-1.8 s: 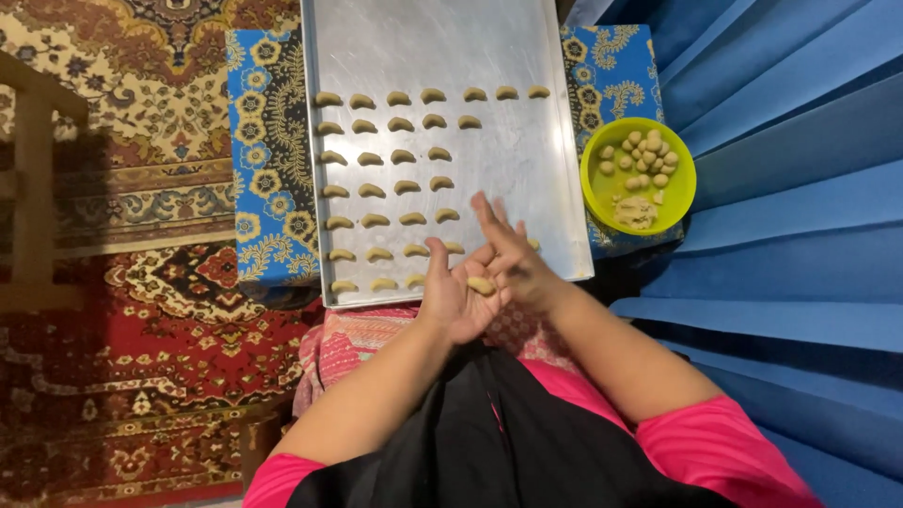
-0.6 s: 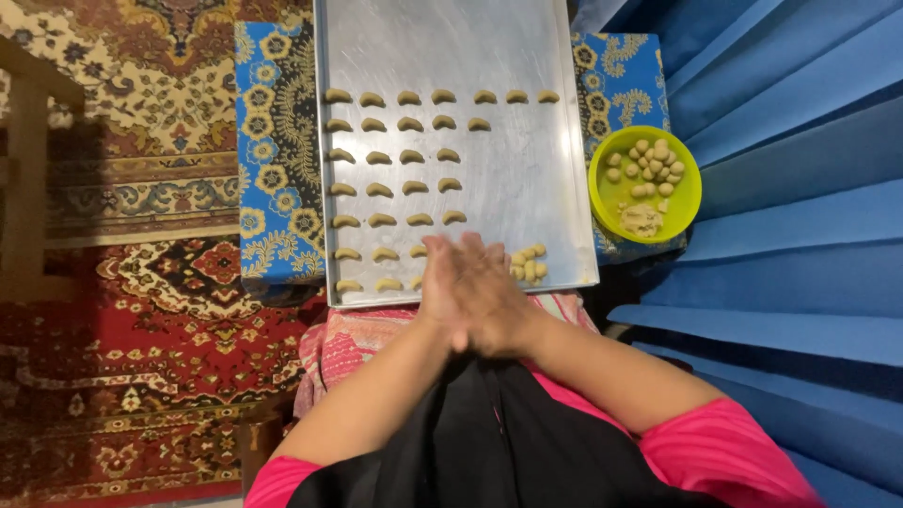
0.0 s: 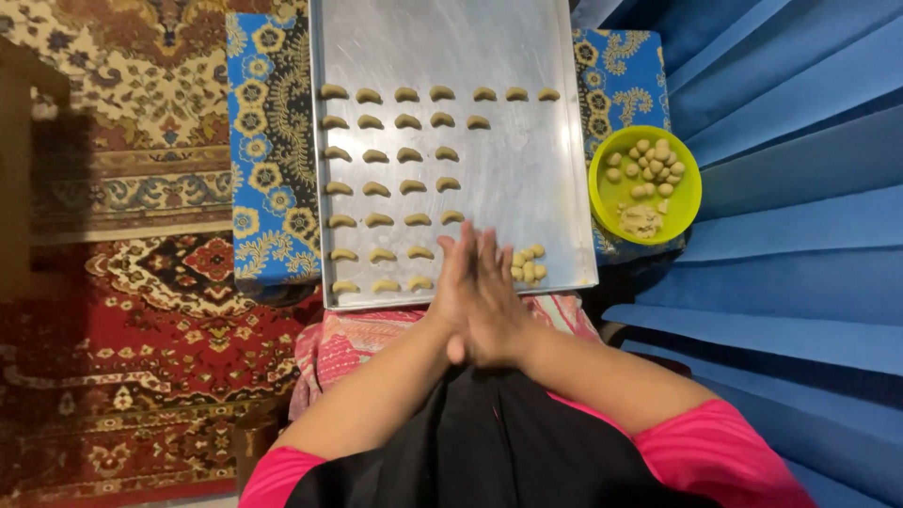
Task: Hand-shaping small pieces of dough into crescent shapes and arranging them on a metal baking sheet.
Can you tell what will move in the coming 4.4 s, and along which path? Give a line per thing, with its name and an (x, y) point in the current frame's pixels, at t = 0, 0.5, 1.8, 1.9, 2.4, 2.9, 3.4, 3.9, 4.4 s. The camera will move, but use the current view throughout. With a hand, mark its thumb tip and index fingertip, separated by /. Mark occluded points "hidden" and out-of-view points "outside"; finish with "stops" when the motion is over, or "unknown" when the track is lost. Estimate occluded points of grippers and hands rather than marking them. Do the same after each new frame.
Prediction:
small dough piece: hidden hidden (461, 286) (464, 285) (479, 280) (485, 270) (478, 281) (469, 278) (456, 272)
left hand: (447, 242)/(479, 226) (420, 226)/(503, 227) (421, 235)/(486, 210) (422, 248)/(478, 228) (409, 243)/(481, 235) (420, 238)/(459, 227) (441, 241)/(437, 225) (303, 235)/(326, 219) (352, 230)/(380, 220)
right hand: (436, 366)/(457, 238) (452, 303)/(484, 219) (442, 327)/(472, 230) (459, 263)/(503, 199) (488, 273)/(515, 186) (480, 280)/(480, 261) (470, 288)/(468, 279) (471, 284)/(471, 270) (463, 281)/(459, 268)

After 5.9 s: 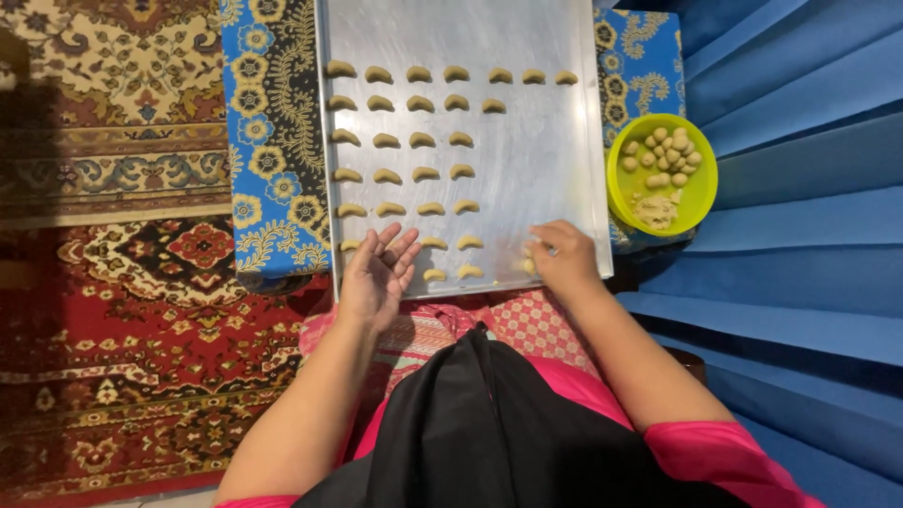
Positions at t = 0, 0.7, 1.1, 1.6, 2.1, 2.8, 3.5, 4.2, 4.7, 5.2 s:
small dough piece: (532, 251) (524, 242) (518, 280) hidden hidden hidden hidden hidden hidden hidden
left hand: (368, 231)/(396, 224) (438, 228)/(461, 224) (469, 214)/(539, 225) (473, 226)/(505, 245) (510, 286)/(513, 257) (479, 236)/(526, 241) (517, 258)/(537, 263) (477, 234)/(529, 248) (485, 309)/(498, 215) (462, 218)/(528, 216)
right hand: (527, 245)/(528, 232) (521, 243)/(531, 226) (504, 281)/(531, 183) (481, 335)/(492, 243) (495, 262)/(522, 192) (486, 271)/(512, 193) (490, 264)/(518, 195) (495, 260)/(540, 187) (474, 298)/(521, 208) (472, 325)/(495, 232)

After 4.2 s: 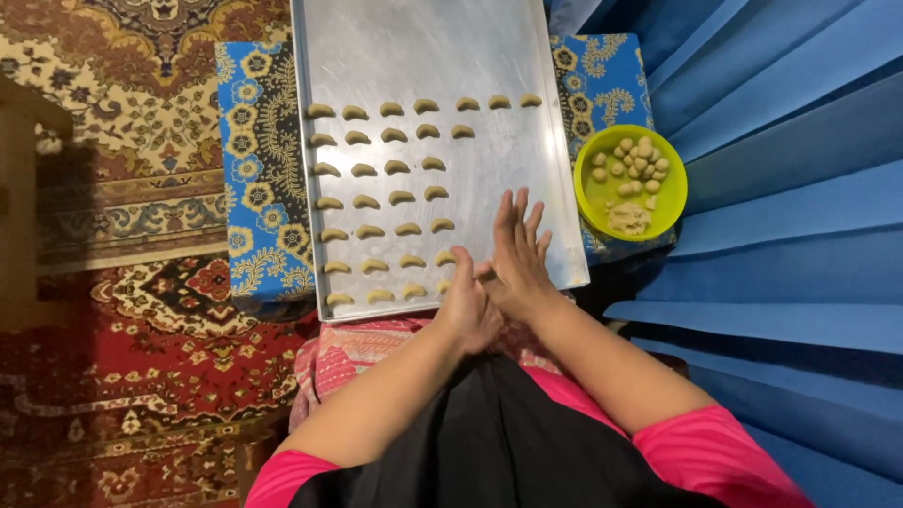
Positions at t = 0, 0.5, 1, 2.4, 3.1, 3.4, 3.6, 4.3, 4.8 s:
small dough piece: hidden hidden hidden hidden hidden hidden (473, 294) (485, 274) (486, 269)
left hand: (450, 242)/(505, 254) (459, 311)/(471, 224) (433, 226)/(502, 224) (437, 248)/(502, 249) (432, 248)/(487, 237) (429, 247)/(499, 242) (433, 220)/(512, 220) (425, 233)/(455, 230) (465, 232)/(452, 225)
right hand: (471, 267)/(508, 195) (454, 305)/(492, 216) (456, 332)/(471, 241) (452, 270)/(493, 196) (458, 279)/(503, 206) (474, 259)/(506, 196) (457, 300)/(477, 218) (483, 285)/(478, 261) (480, 274)/(479, 272)

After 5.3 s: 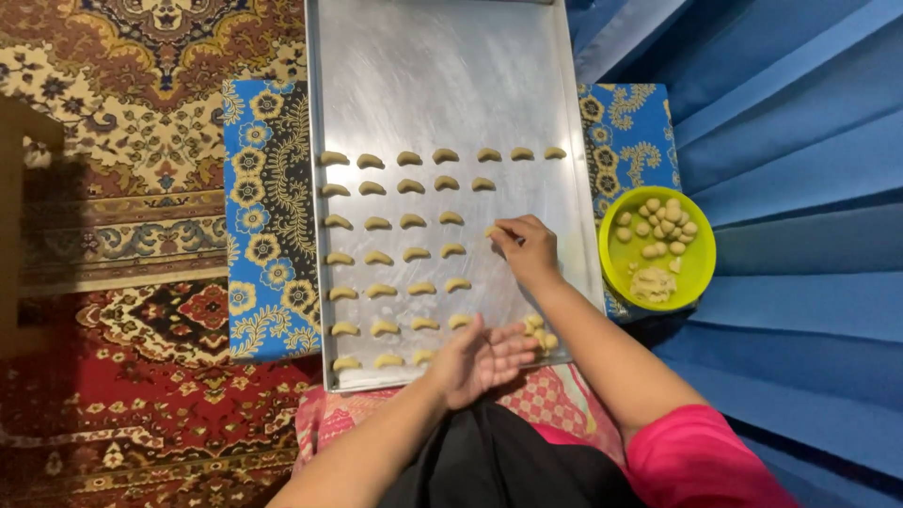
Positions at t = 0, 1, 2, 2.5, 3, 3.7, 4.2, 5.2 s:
right hand: (490, 235)/(495, 226) (499, 169)/(498, 141) (491, 194)/(489, 177) (498, 183)/(498, 166) (536, 149)/(534, 136) (525, 164)/(525, 154) (528, 180)/(527, 160) (496, 229)/(495, 201)

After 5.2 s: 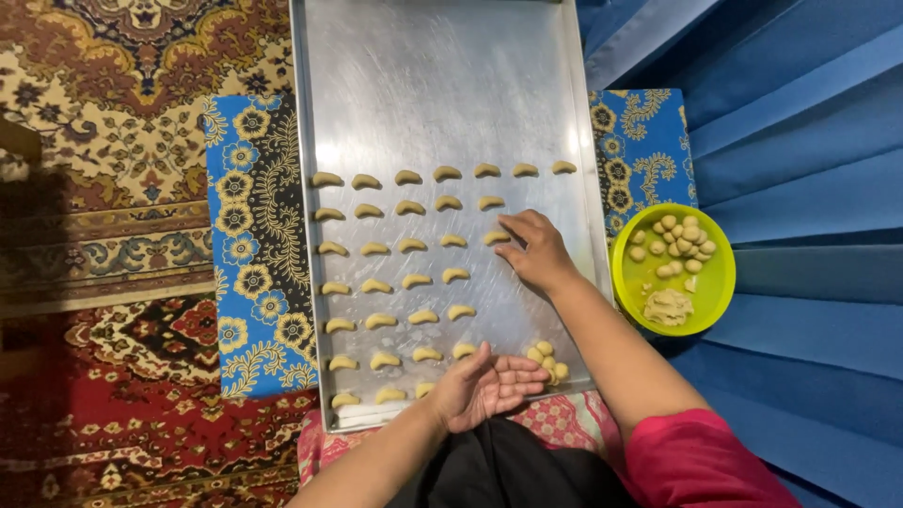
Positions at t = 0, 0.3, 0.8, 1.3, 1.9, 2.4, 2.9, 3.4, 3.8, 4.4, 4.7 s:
small dough piece: hidden hidden (526, 343) (502, 438) hidden hidden hidden hidden hidden (499, 432) hidden
left hand: (486, 340)/(533, 366) (434, 327)/(495, 332) (448, 346)/(483, 331) (480, 353)/(518, 339) outside/(478, 370) (483, 371)/(535, 367) outside/(487, 365) (488, 356)/(542, 374) (491, 365)/(551, 380) (438, 369)/(514, 355) (441, 380)/(517, 353)
right hand: (499, 250)/(498, 221) (530, 299)/(533, 277) (520, 352)/(526, 338) (492, 450)/(495, 432) (489, 422)/(514, 340) (492, 387)/(523, 328) (483, 406)/(513, 346) (487, 391)/(527, 328) (487, 390)/(530, 328) (475, 432)/(517, 357) (450, 500)/(488, 379)

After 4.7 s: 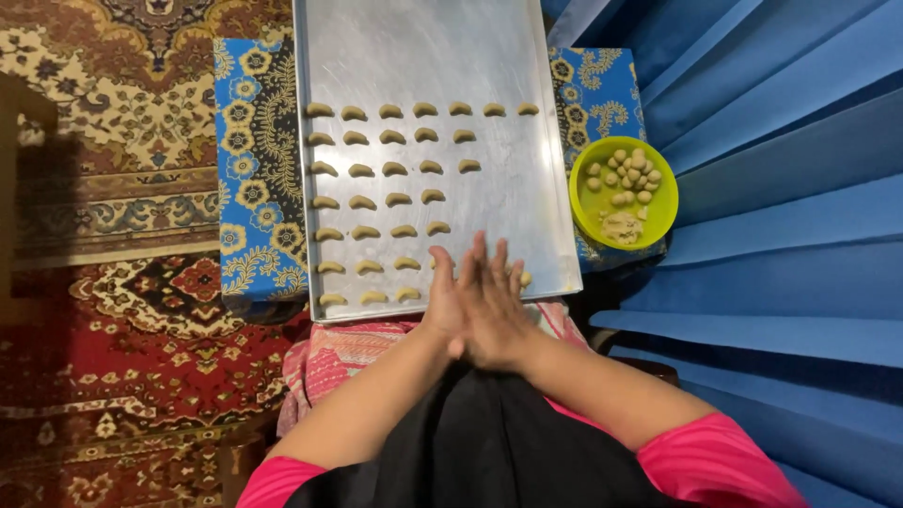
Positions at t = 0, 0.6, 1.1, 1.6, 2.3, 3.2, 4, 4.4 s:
small dough piece: hidden hidden hidden hidden hidden hidden (474, 291) (474, 273)
left hand: (428, 240)/(494, 232) (445, 232)/(522, 253) (439, 257)/(480, 239) (436, 249)/(504, 260) (429, 247)/(513, 254) (433, 238)/(487, 223) (425, 234)/(440, 232) (438, 236)/(438, 233)
right hand: (438, 352)/(469, 248) (454, 288)/(489, 217) (439, 361)/(459, 257) (469, 279)/(502, 214) (458, 295)/(493, 215) (462, 296)/(492, 210) (474, 298)/(470, 281) (467, 281)/(467, 276)

